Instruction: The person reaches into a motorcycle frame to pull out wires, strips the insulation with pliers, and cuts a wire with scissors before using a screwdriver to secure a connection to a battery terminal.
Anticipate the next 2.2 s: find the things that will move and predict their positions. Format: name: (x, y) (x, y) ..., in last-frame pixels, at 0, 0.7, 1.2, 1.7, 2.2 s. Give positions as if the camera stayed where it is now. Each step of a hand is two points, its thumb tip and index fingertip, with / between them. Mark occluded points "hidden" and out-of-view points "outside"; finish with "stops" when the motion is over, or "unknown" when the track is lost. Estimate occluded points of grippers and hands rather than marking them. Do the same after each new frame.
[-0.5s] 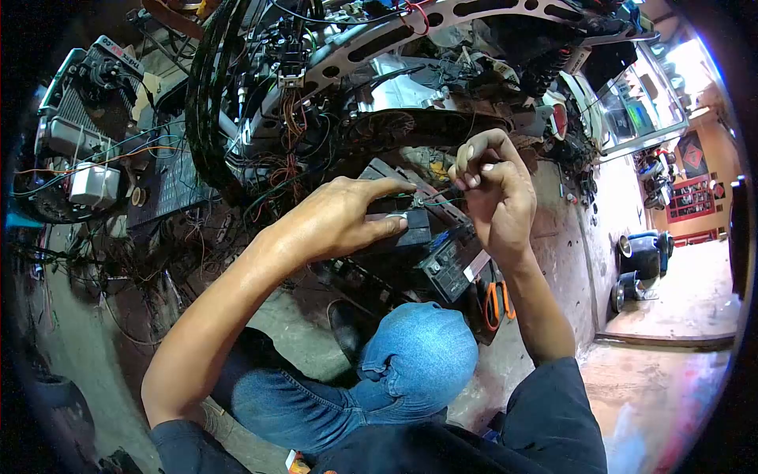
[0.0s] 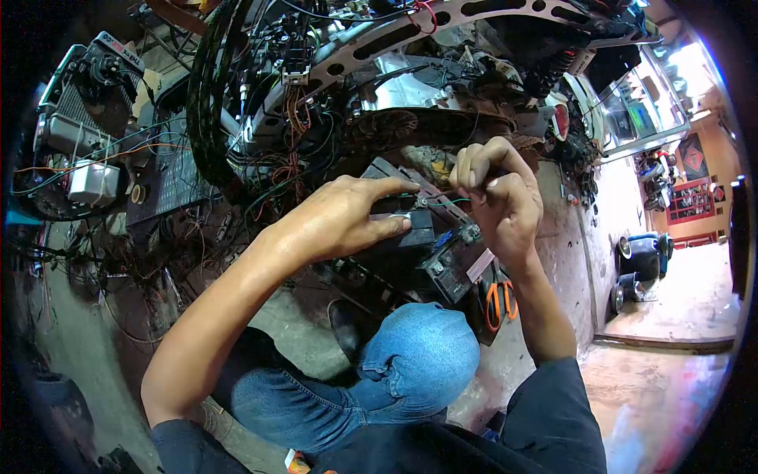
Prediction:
thin green wire: (451, 201) (436, 202) (437, 192) (436, 195) (453, 204)
right hand: (492, 185)/(474, 176) (493, 216)/(476, 227) (457, 155)/(452, 137) (456, 191)/(464, 170) (458, 187)/(465, 167)

